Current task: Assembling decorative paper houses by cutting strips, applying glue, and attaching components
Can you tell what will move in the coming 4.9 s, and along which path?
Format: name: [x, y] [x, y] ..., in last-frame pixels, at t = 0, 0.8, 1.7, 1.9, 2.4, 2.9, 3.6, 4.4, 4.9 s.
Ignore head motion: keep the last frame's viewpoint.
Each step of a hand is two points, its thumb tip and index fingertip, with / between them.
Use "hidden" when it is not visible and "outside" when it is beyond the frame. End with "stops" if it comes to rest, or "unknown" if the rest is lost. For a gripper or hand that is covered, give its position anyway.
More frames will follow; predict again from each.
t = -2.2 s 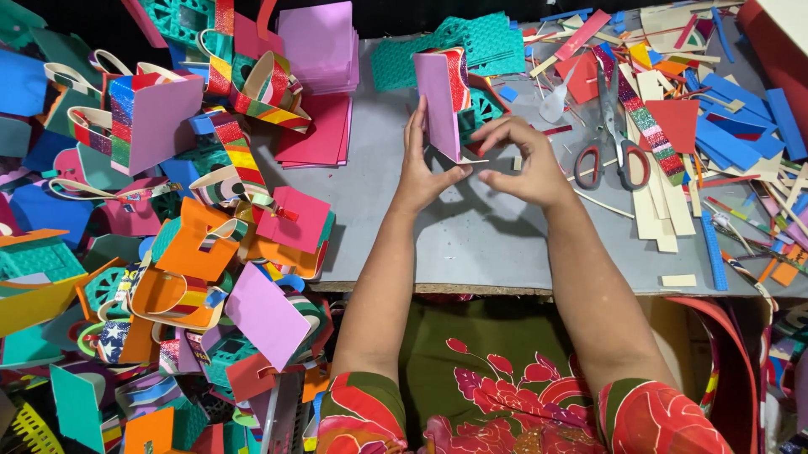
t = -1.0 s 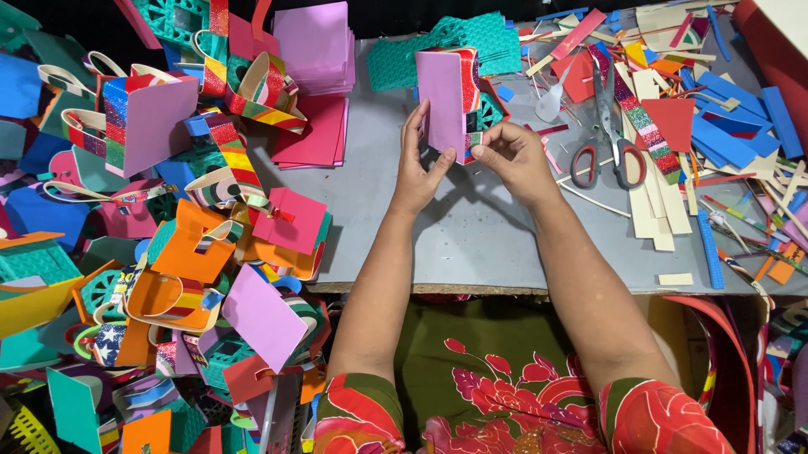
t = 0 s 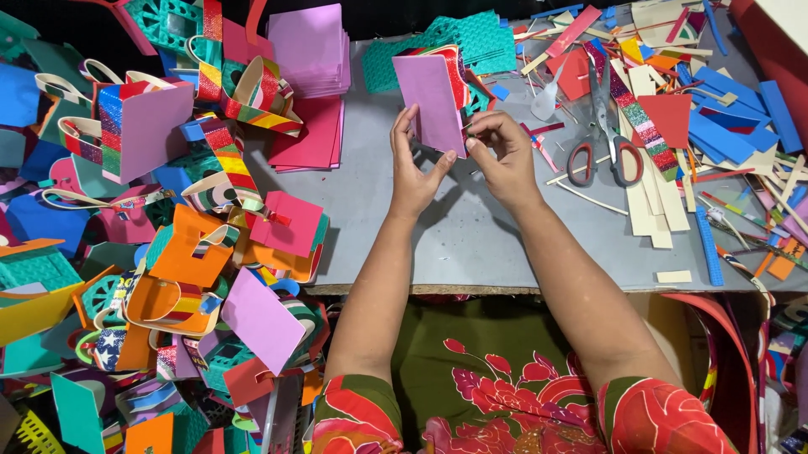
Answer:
small paper house with red roof and purple base: [439, 98] [421, 96] [428, 99] [436, 101] [428, 100] [440, 94] [439, 106] [441, 103] [433, 96]
left hand: [458, 147]/[416, 103] [439, 141]/[378, 108] [387, 132]/[392, 123] [394, 131]/[390, 114] [376, 129]/[367, 111] [406, 131]/[384, 102] [403, 129]/[382, 110] [406, 121]/[400, 123] [401, 128]/[401, 125]
right hand: [465, 138]/[470, 131] [466, 137]/[458, 127] [480, 123]/[516, 86] [480, 132]/[514, 83] [468, 143]/[488, 98] [471, 140]/[486, 112] [468, 156]/[488, 116] [528, 126]/[521, 123] [623, 145]/[633, 138]

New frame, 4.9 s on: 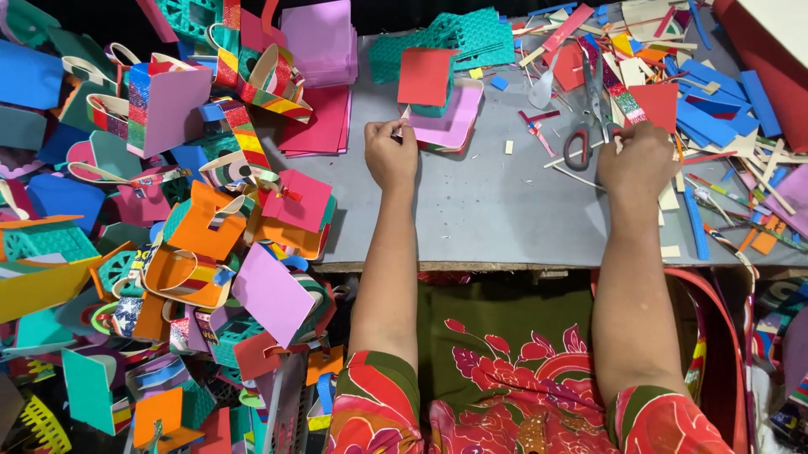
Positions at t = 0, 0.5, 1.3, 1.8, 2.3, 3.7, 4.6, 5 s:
small paper house with red roof and purple base: [436, 98] [427, 98] [432, 96] [415, 107] [415, 111] [415, 94] stops
scissors with grey and red handles: [595, 113] [595, 113] [604, 117] [600, 139] [500, 116] [475, 146] stops
left hand: [404, 128]/[404, 126] [416, 143]/[407, 140] [429, 152]/[417, 130] [459, 161]/[446, 142] [390, 148]/[355, 108] [415, 146]/[371, 111] stops
right hand: [614, 146]/[624, 140] [604, 145]/[636, 139] [579, 148]/[619, 151] [564, 145]/[582, 125] [474, 138]/[482, 138] [475, 169]/[480, 177] [472, 177]/[474, 179] [472, 178]/[475, 180]

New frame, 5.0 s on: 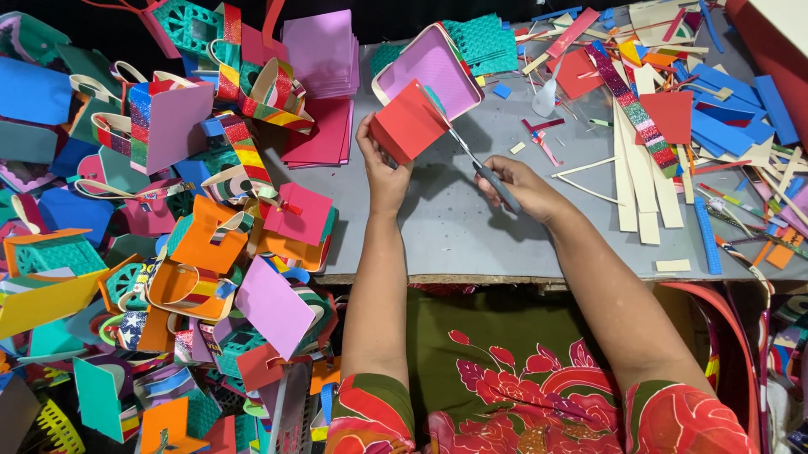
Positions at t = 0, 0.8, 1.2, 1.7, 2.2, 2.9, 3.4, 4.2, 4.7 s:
small paper house with red roof and purple base: [420, 98] [419, 99] [418, 99] [417, 99] [428, 103] [434, 107] [429, 103] [405, 120] [423, 137]
scissors with grey and red handles: [472, 156] [472, 158] [470, 157] [468, 155] [471, 153] [472, 154] [504, 137] [640, 82] [626, 100]
left hand: [416, 152]/[374, 116] [418, 149]/[373, 117] [418, 150]/[373, 118] [417, 151]/[371, 118] [423, 153]/[383, 119] [427, 153]/[388, 118] [425, 152]/[383, 119] [404, 148]/[363, 118] [392, 148]/[374, 116]
right hand: [477, 183]/[480, 184] [474, 184]/[480, 187] [475, 185]/[481, 188] [473, 188]/[481, 189] [474, 184]/[483, 188] [470, 181]/[484, 190] [490, 156]/[500, 158] [612, 126]/[657, 110] [612, 130]/[625, 120]

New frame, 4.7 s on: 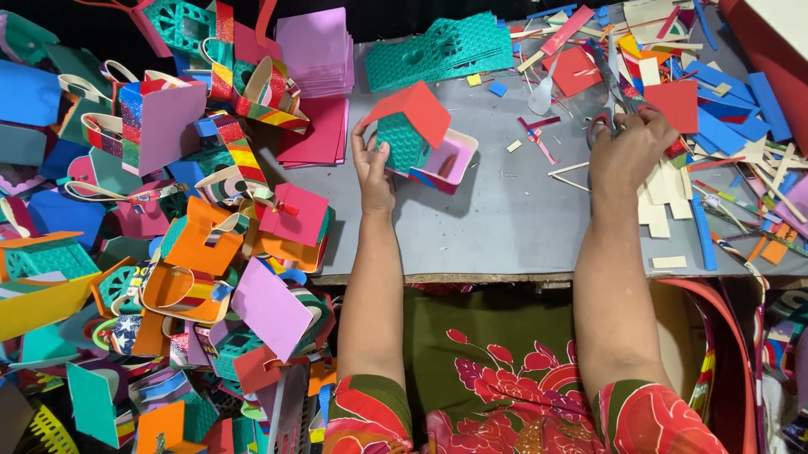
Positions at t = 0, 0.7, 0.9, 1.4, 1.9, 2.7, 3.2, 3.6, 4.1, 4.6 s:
small paper house with red roof and purple base: [417, 136] [423, 158] [425, 156] [424, 153] [440, 147] [454, 122] [452, 123] [455, 122] [459, 114] [459, 114]
blue rectangular strip: hidden hidden hidden hidden hidden hidden [754, 96] [477, 145] [463, 151] [458, 153]
left hand: [386, 148]/[367, 116] [387, 141]/[390, 122] [386, 137]/[390, 122] [377, 139]/[381, 122] [388, 137]/[393, 122] [414, 157]/[406, 122] [411, 156]/[407, 127] [415, 148]/[415, 135] [454, 159]/[439, 128] [463, 170]/[445, 131]
right hand: [605, 128]/[617, 118] [450, 205]/[444, 199] [452, 203]/[446, 191] [459, 196]/[467, 168] [463, 200]/[472, 191] [698, 128]/[705, 104] [735, 118]/[765, 92] [486, 157]/[489, 149] [477, 169]/[474, 155] [473, 171]/[470, 159]

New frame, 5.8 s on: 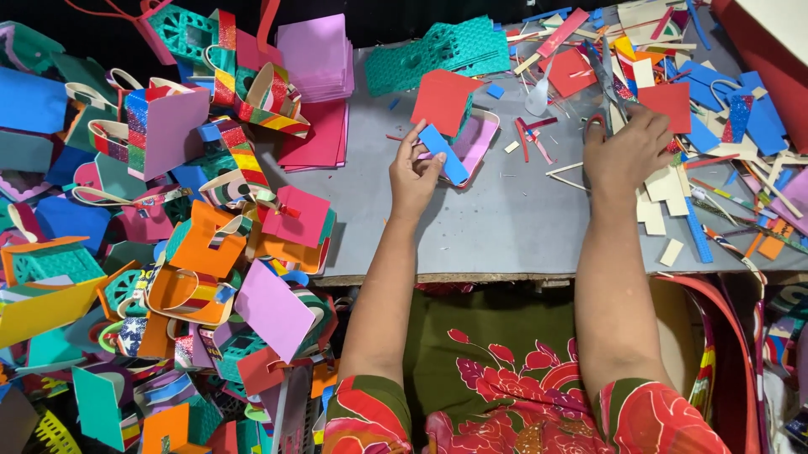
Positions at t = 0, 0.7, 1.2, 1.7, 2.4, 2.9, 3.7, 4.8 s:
scissors with grey and red handles: [612, 97] [617, 86] [482, 131] [463, 139] [454, 166] [451, 164] [443, 165] [444, 163]
blue rectangular strip: [443, 154] [462, 176] [419, 144] [412, 136] [399, 130] [390, 135] stops
left hand: [442, 159]/[423, 124] [457, 177]/[459, 148] [411, 147]/[389, 122] [408, 147]/[377, 119] [395, 141]/[356, 117] [398, 144]/[366, 127] stops
right hand: [596, 124]/[627, 110] [625, 104]/[640, 92] [494, 158]/[494, 140] [478, 170]/[478, 155] [468, 202]/[478, 198] [464, 201]/[479, 195] [462, 207]/[478, 188] [465, 201]/[482, 189]

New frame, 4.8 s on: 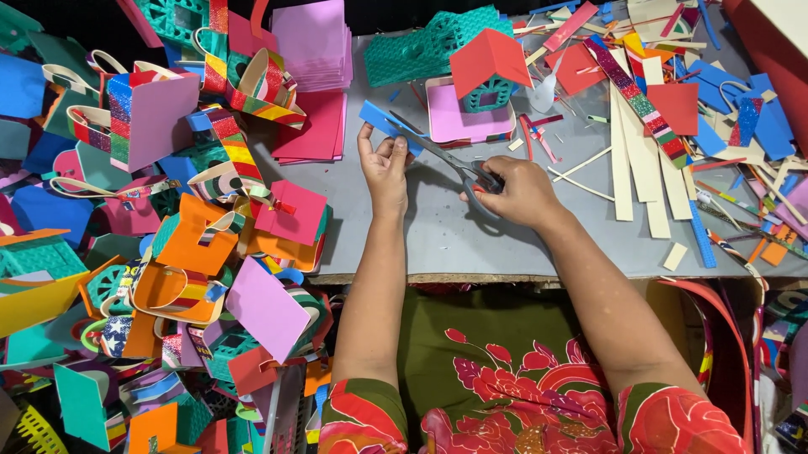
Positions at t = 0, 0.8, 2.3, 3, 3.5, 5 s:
scissors with grey and red handles: [449, 159] [447, 160] [449, 159] [448, 157] [498, 121] [455, 157]
blue rectangular strip: [391, 129] [391, 137] [408, 141] [417, 147] [417, 141] [434, 159]
left hand: [400, 137]/[372, 120] [384, 134]/[351, 114] [399, 137]/[374, 117] [410, 141]/[388, 119] [411, 138]/[385, 117] [415, 141]/[404, 133]
right hand: [468, 198]/[486, 185] [475, 195]/[488, 183] [468, 192]/[488, 180] [469, 190]/[489, 181] [488, 160]/[510, 146] [475, 191]/[497, 182]

